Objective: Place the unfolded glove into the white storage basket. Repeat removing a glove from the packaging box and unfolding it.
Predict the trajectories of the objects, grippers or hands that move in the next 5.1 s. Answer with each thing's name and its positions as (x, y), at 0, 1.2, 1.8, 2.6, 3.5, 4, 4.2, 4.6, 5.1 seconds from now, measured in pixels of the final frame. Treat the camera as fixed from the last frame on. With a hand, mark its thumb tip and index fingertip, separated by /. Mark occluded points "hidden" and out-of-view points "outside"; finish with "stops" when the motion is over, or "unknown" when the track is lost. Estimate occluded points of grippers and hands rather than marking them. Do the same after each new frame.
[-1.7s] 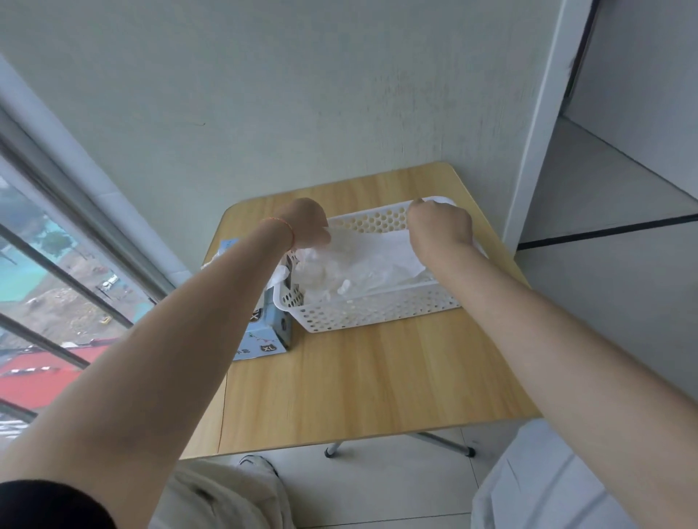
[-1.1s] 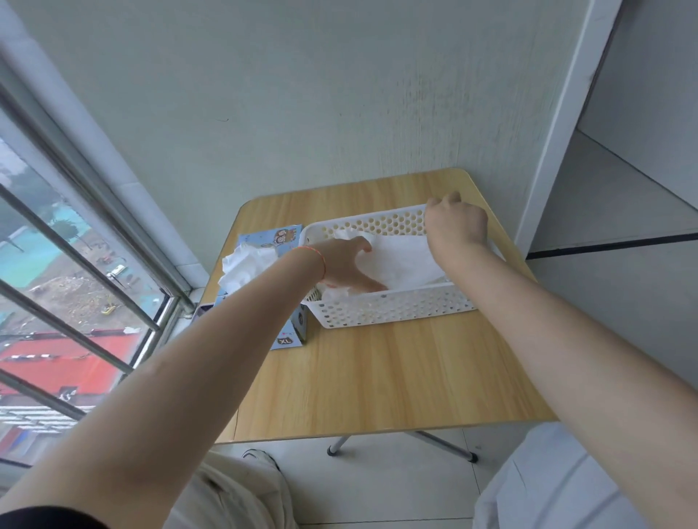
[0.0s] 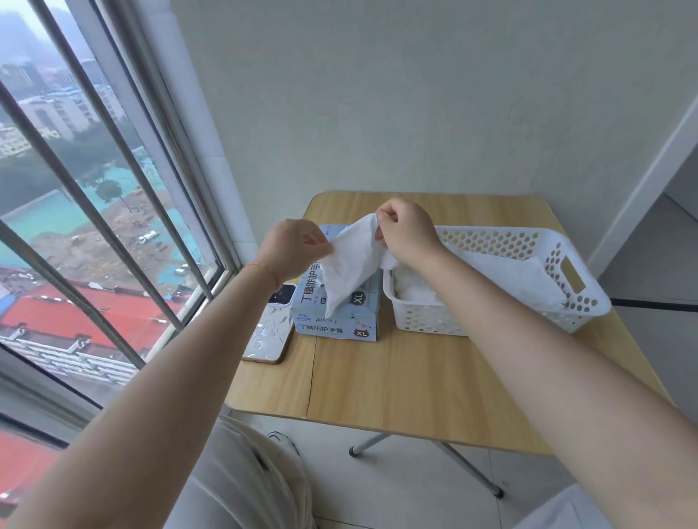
white disposable glove: (351, 260) (352, 243) (358, 251) (373, 190) (461, 267) (498, 280) (497, 279) (498, 281) (482, 280)
left hand: (328, 247)/(325, 250) (322, 236)/(329, 208) (339, 218)/(346, 222) (327, 172)/(333, 183) (418, 239)/(411, 239) (449, 271)/(455, 268) (420, 265)/(435, 264) (463, 303)/(457, 267) (426, 237)/(423, 232)
right hand: (387, 214)/(376, 220) (370, 227)/(362, 225) (352, 235)/(364, 216) (411, 151)/(416, 156) (509, 242)/(515, 255) (546, 262)/(531, 252) (555, 269)/(540, 247) (501, 278)/(507, 265) (451, 241)/(455, 251)

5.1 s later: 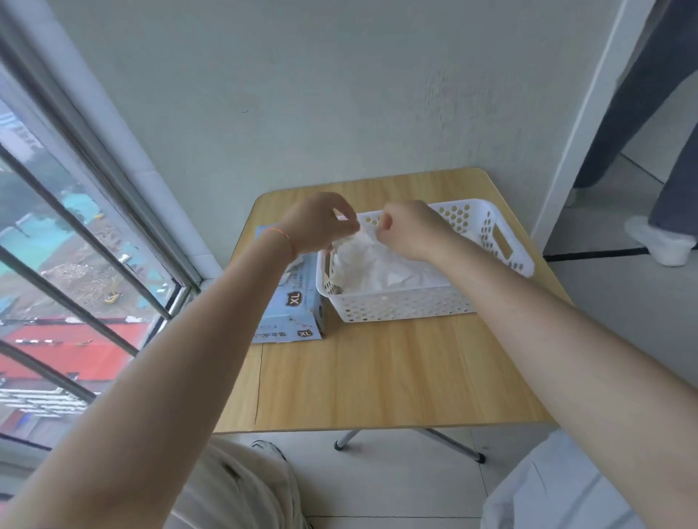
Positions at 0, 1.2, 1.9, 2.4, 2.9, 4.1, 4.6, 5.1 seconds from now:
white disposable glove: hidden (279, 248) (273, 252) (254, 238) (249, 255) (254, 229) (246, 214) (214, 197)
light blue glove box: (288, 300) (288, 300) (288, 300) (273, 294) (267, 295) (276, 292) (265, 296) (265, 296)
left hand: (356, 225)/(354, 221) (269, 251)/(267, 242) (254, 243)/(256, 252) (226, 225)/(230, 227) (239, 243)/(247, 238) (294, 296)/(251, 228) (266, 242)/(248, 212) (183, 175)/(187, 175)
right hand: (383, 226)/(388, 236) (272, 206)/(277, 213) (295, 221)/(278, 220) (287, 247)/(270, 251) (244, 232)/(253, 224) (253, 171)/(260, 182) (247, 152)/(260, 166) (248, 165)/(254, 167)

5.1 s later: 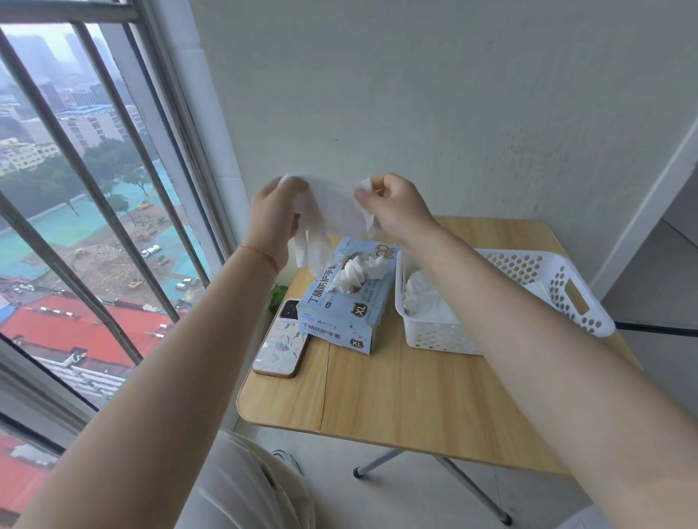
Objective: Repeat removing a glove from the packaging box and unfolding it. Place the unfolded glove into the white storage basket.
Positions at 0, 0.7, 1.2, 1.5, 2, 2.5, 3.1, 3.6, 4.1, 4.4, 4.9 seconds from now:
white disposable glove: (325, 213) (363, 288) (350, 290) (359, 271) (430, 283) (501, 297) (515, 299) (437, 299) stops
light blue glove box: (348, 297) (348, 297) (348, 297) (348, 297) (348, 297) (348, 297) (348, 297) (348, 297) (348, 297) (352, 308) (357, 313)
left hand: (306, 191)/(309, 191) (355, 252)/(365, 242) (350, 266)/(351, 276) (337, 265)/(345, 269) (423, 256)/(413, 265) (459, 259)/(460, 249) (465, 322)/(461, 276) (456, 308)/(452, 281) (355, 287)/(346, 263) (363, 300)/(342, 261) (358, 262)/(351, 263)
right hand: (358, 190)/(360, 192) (352, 218)/(352, 226) (369, 214)/(368, 221) (389, 207)/(384, 212) (453, 252)/(466, 262) (537, 271)/(535, 273) (563, 293)/(548, 265) (524, 268)/(515, 250) (372, 261)/(371, 253) (371, 265)/(371, 264) (363, 248)/(367, 251)

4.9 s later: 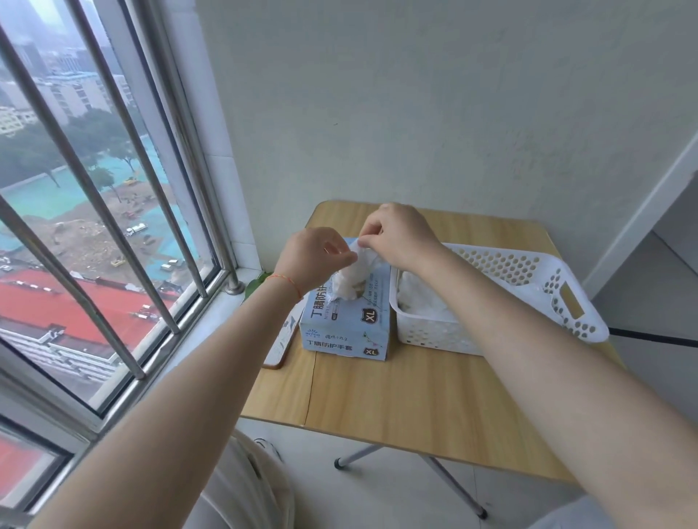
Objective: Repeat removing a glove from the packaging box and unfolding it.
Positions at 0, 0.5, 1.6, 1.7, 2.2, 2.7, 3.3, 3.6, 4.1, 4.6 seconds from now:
white disposable glove: (351, 273) (354, 251) (365, 227) (363, 221) (355, 226) (363, 288) (468, 282) (486, 294) (498, 297) (483, 297)
left hand: (354, 253)/(345, 254) (341, 213)/(342, 220) (383, 226)/(368, 219) (386, 229)/(367, 216) (320, 183)/(325, 186) (337, 246)/(337, 252) (451, 238)/(449, 249) (469, 251)/(466, 242) (465, 323)/(452, 283) (437, 318)/(447, 282)
right hand: (359, 239)/(363, 242) (385, 199)/(372, 202) (371, 189)/(371, 197) (376, 181)/(373, 183) (397, 157)/(417, 160) (412, 228)/(417, 232) (509, 253)/(503, 258) (533, 274)/(532, 262) (545, 295)/(541, 265) (492, 310)/(508, 275)

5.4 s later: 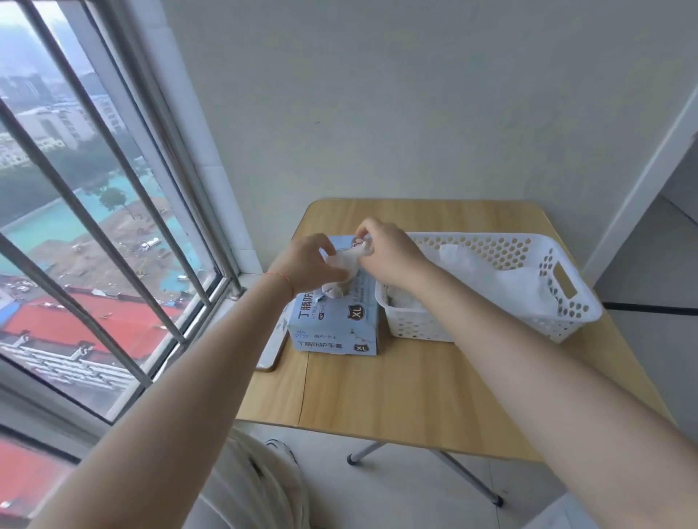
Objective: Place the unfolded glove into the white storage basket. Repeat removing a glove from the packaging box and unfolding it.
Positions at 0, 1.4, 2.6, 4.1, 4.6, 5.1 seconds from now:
white disposable glove: (344, 267) (315, 237) (354, 252) (502, 284) (510, 286) (469, 288)
left hand: (345, 271)/(335, 258) (303, 211)/(307, 214) (347, 218)/(356, 217) (463, 241)/(459, 239) (464, 310)/(458, 268) (376, 234)/(372, 224)
right hand: (367, 253)/(358, 241) (330, 177)/(332, 186) (374, 183)/(380, 195) (539, 266)/(540, 226) (533, 279)/(526, 244) (429, 242)/(425, 246)

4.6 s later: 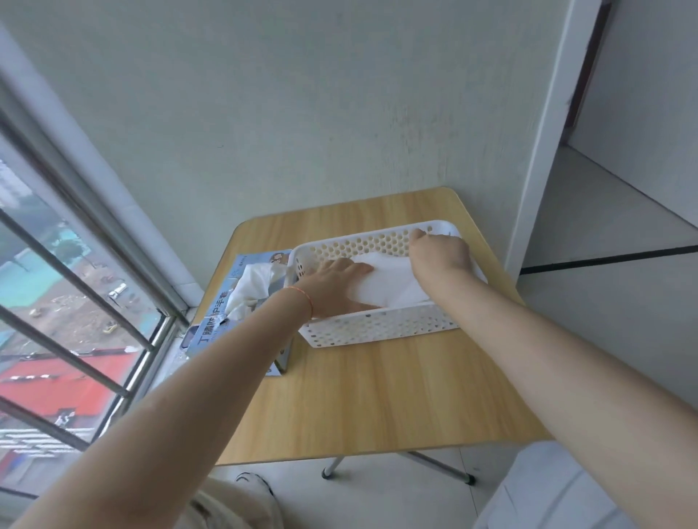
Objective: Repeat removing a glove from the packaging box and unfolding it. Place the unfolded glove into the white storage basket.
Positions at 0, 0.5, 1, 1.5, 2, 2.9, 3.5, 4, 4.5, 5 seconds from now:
white disposable glove: (382, 281) (307, 299) stops
white disposable glove: (251, 288) (246, 288) (241, 288) (223, 275) (213, 282) (192, 238) (201, 254) (247, 294) (236, 286) (270, 282)
light blue glove box: (246, 308) (246, 308) (246, 308) (246, 308) (246, 308) (233, 328) (229, 341) stops
left hand: (376, 307)/(370, 266) (272, 251)/(269, 241) (215, 261)/(224, 268) (197, 271)/(202, 271) (176, 266)/(180, 266) (239, 301)/(208, 251) (165, 228)/(160, 236) (221, 274)/(218, 274) (218, 303)/(225, 310) (252, 254)/(253, 261)
right hand: (437, 264)/(427, 231) (326, 248)/(325, 253) (256, 263)/(254, 263) (229, 256)/(229, 257) (251, 284)/(251, 265) (195, 187)/(198, 182) (227, 196)/(228, 191) (218, 252)/(216, 241) (200, 213)/(215, 211) (320, 243)/(313, 247)

